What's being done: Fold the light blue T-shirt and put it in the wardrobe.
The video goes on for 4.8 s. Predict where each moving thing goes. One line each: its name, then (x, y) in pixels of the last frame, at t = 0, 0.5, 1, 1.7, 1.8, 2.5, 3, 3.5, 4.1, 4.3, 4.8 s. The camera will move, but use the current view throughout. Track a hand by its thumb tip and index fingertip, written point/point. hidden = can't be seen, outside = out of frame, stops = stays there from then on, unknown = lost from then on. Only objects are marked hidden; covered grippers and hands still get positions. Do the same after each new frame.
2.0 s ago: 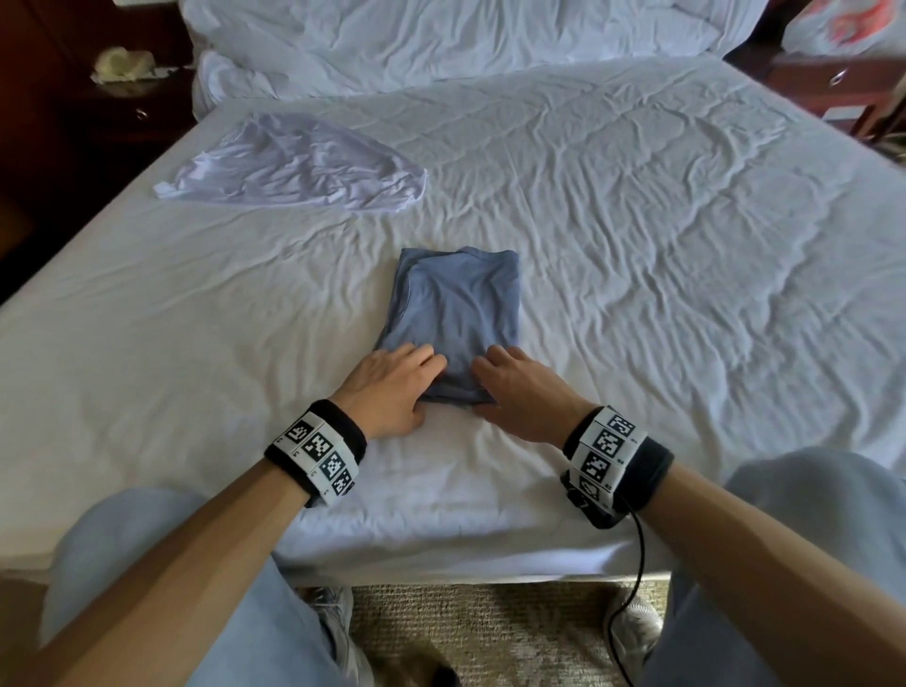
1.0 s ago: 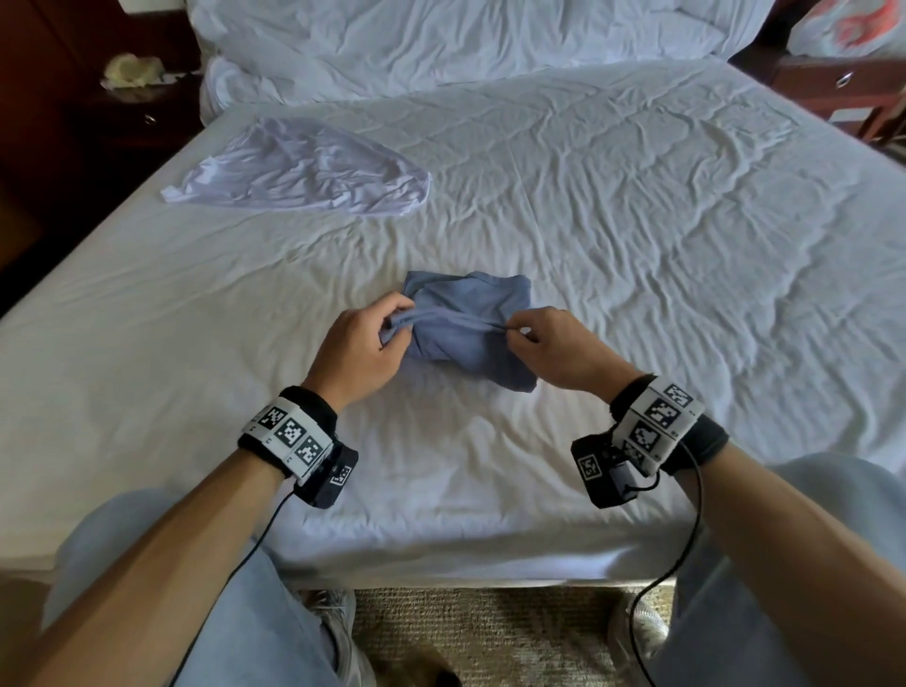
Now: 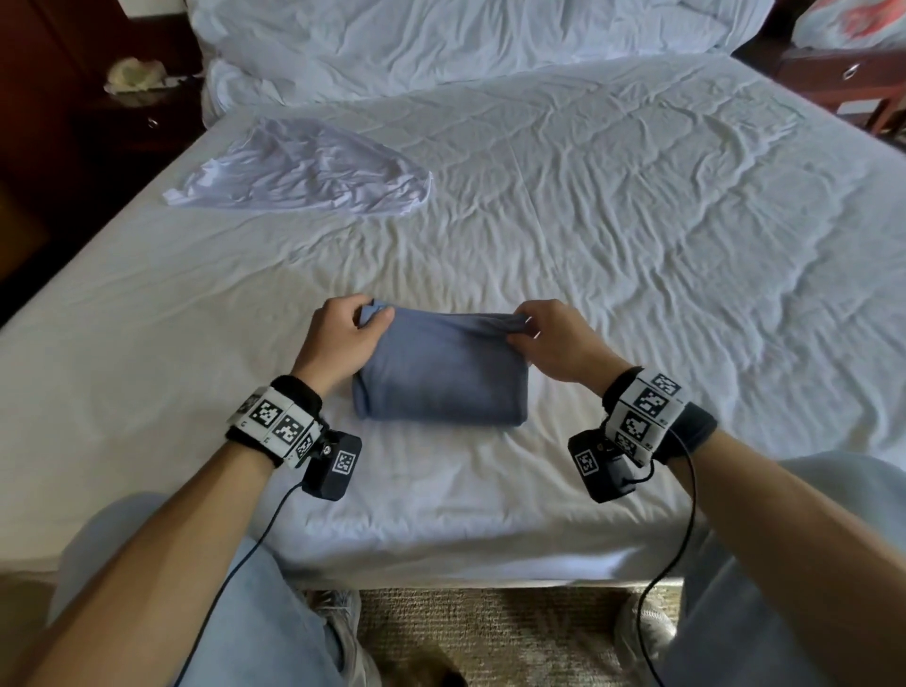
light blue T-shirt: (442, 365) (441, 370) (456, 364) (423, 342) (420, 337) (389, 196) outside hidden hidden hidden hidden
left hand: (387, 310)/(358, 334) (390, 323)/(384, 304) (437, 360)/(418, 309) (427, 298)/(409, 296) (417, 286)/(401, 295) (325, 5)/(328, 64) outside unknown
right hand: (515, 335)/(513, 335) (504, 350)/(504, 336) (487, 325)/(488, 307) (432, 298)/(455, 267) (441, 303)/(456, 293) (463, 66)/(450, 73) outside unknown

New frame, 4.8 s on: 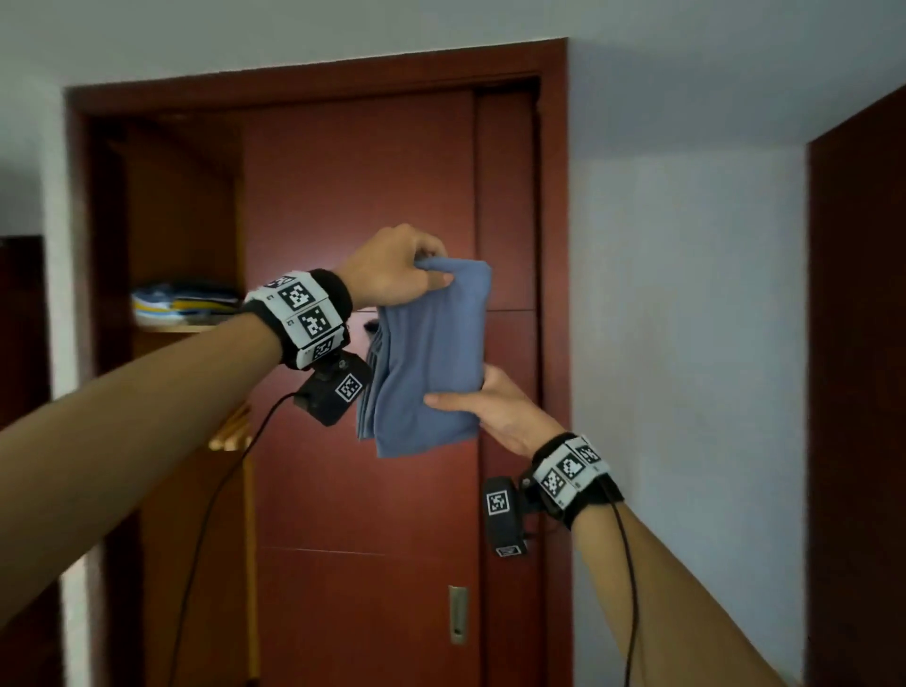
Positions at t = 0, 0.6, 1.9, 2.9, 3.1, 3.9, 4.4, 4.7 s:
light blue T-shirt: (428, 357) (192, 307) (187, 265) (186, 277) (192, 280) (184, 285) (184, 285) hidden
left hand: (435, 277)/(431, 287) (157, 258)/(157, 266) (152, 264)/(154, 266) (169, 266)/(169, 280) (176, 270)/(181, 281) (164, 279)/(166, 270) (174, 324)/(178, 325) (234, 371)/(242, 372)
right hand: (416, 398)/(425, 372) (211, 332)/(225, 323) (203, 256)/(209, 247) (191, 262)/(192, 259) (181, 273)/(194, 276) (174, 271)/(182, 276) (207, 327)/(210, 332) (272, 382)/(281, 390)

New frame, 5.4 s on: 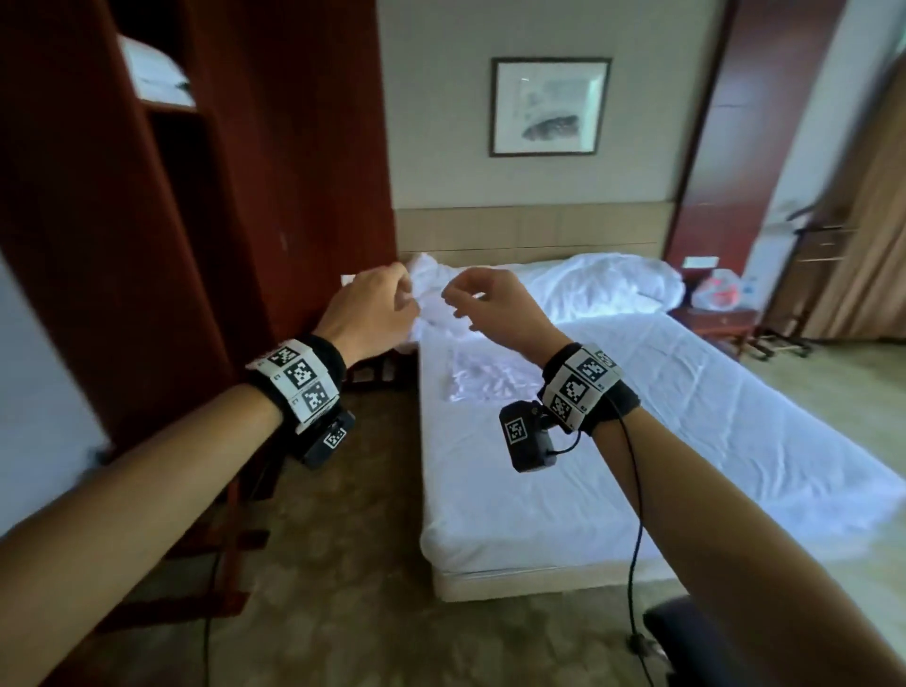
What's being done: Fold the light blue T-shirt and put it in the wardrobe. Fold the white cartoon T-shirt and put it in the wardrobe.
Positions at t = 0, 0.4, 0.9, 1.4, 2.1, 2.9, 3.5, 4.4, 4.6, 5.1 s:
white cartoon T-shirt: (493, 377) (493, 377) (493, 377) (493, 377) (493, 377) (523, 388) (619, 427) (619, 432) (627, 435) (646, 450)
left hand: (423, 301)/(420, 298) (526, 302)/(523, 297) (571, 310)/(565, 306) (540, 336)/(530, 335) (558, 421)/(544, 414) (581, 446)/(562, 432) (649, 465)/(638, 453) (663, 474)/(662, 462) (667, 467)/(669, 465) (675, 434)/(683, 436)
right hand: (456, 294)/(454, 303) (550, 282)/(548, 284) (604, 291)/(607, 291) (583, 321)/(586, 322) (569, 400)/(568, 388) (584, 408)/(579, 408) (688, 461)/(692, 459) (677, 465)/(681, 469) (683, 452)/(692, 464) (690, 473)/(682, 453)

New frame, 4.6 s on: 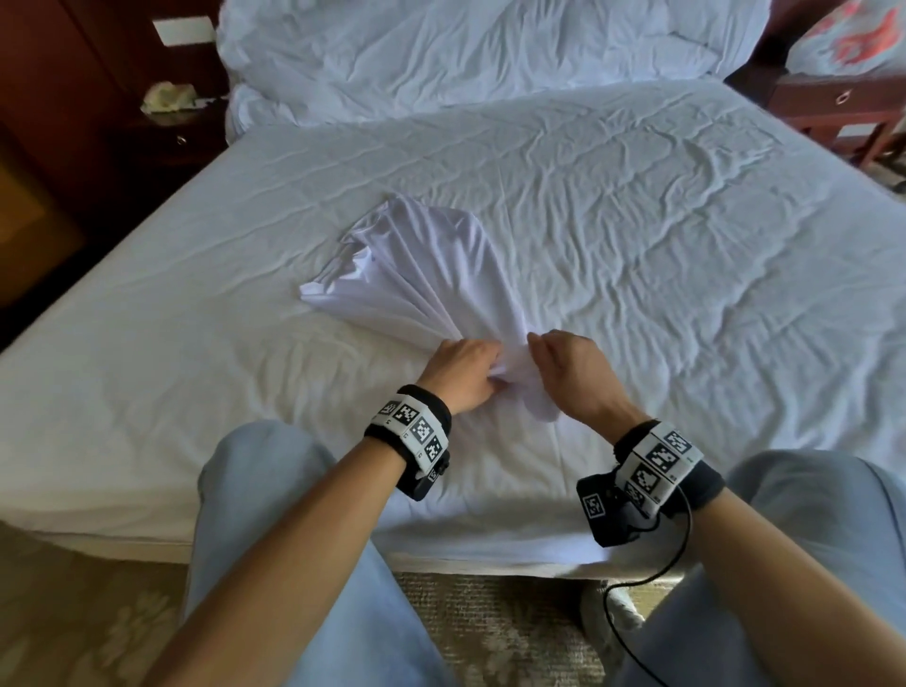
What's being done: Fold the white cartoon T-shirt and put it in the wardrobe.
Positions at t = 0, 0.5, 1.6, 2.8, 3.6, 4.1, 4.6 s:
white cartoon T-shirt: (432, 286) (461, 330) (456, 333) (454, 343) (470, 338) stops
left hand: (491, 374)/(490, 370) (458, 272)/(497, 284) (530, 379)/(511, 365) (424, 330)/(431, 298) (504, 374)/(517, 368) (517, 378)/(510, 379) (492, 344)/(487, 349)
right hand: (533, 337)/(550, 372) (503, 403)/(518, 339) (563, 342)/(575, 342) (556, 328)/(557, 350) (573, 298)/(573, 339) (589, 293)/(586, 333) (595, 293)/(592, 335)

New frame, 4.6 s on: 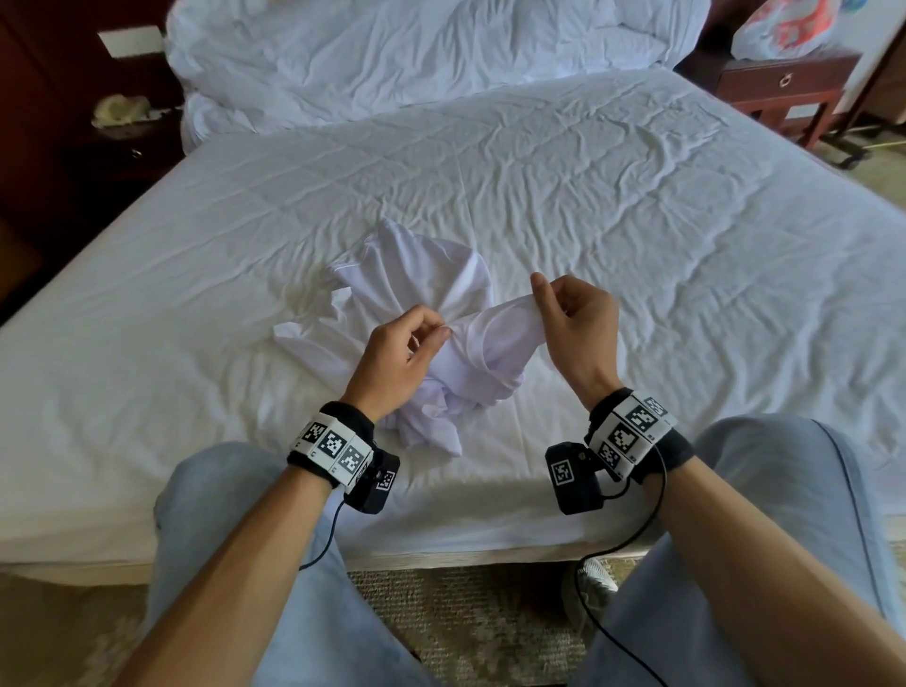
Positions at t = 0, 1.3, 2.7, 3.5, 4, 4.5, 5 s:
white cartoon T-shirt: (418, 326) (397, 329) (407, 338) (403, 336) (406, 336) (420, 339) (421, 336)
left hand: (445, 331)/(442, 337) (272, 295)/(286, 301) (275, 298)/(289, 309) (278, 297)/(293, 309) (280, 297)/(295, 309) (334, 312)/(318, 344) (303, 282)/(326, 299)
right hand: (540, 274)/(542, 316) (469, 344)/(481, 340) (443, 451)/(442, 436) (470, 358)/(475, 351) (493, 321)/(492, 331) (531, 307)/(521, 317) (549, 293)/(537, 292)

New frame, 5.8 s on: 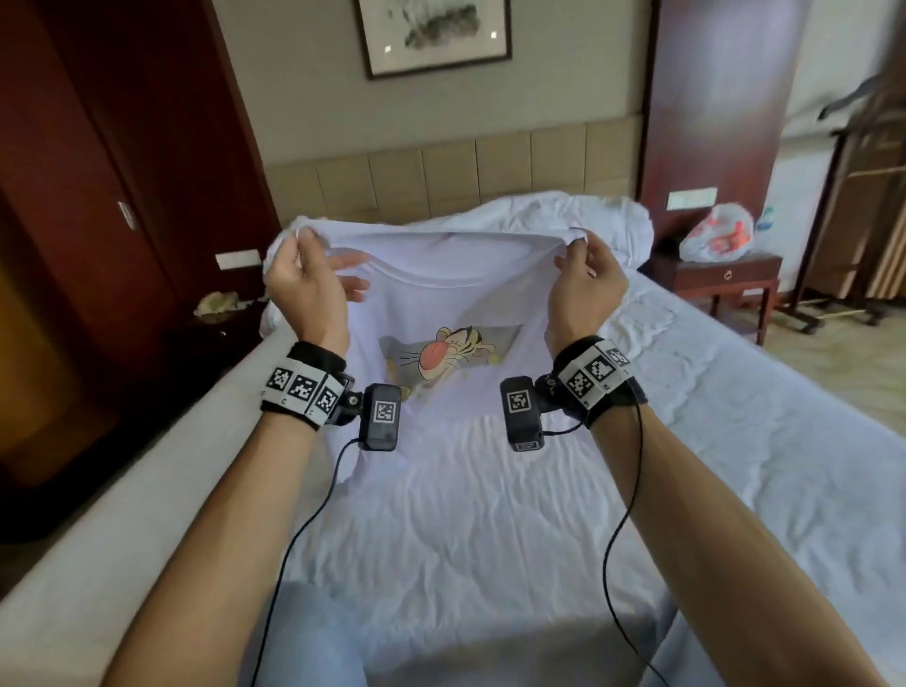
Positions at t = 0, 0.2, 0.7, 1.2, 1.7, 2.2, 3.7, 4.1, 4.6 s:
white cartoon T-shirt: (446, 361) (445, 318) (458, 437) (466, 495) (474, 517) (477, 510) (492, 512) stops
left hand: (301, 223)/(329, 238) (211, 84)/(253, 102) (187, 120)/(228, 134) (379, 358)/(386, 368) (407, 404)/(409, 409) (419, 404)/(392, 399) (596, 480)/(566, 442) (606, 482)/(570, 427) (601, 457)/(578, 423)
right hand: (582, 235)/(571, 227) (623, 103)/(606, 101) (669, 112)/(660, 94) (544, 356)/(541, 348) (529, 397)/(523, 398) (522, 393)/(532, 392) (632, 444)/(634, 446) (634, 439)/(640, 436) (660, 419)/(663, 425)

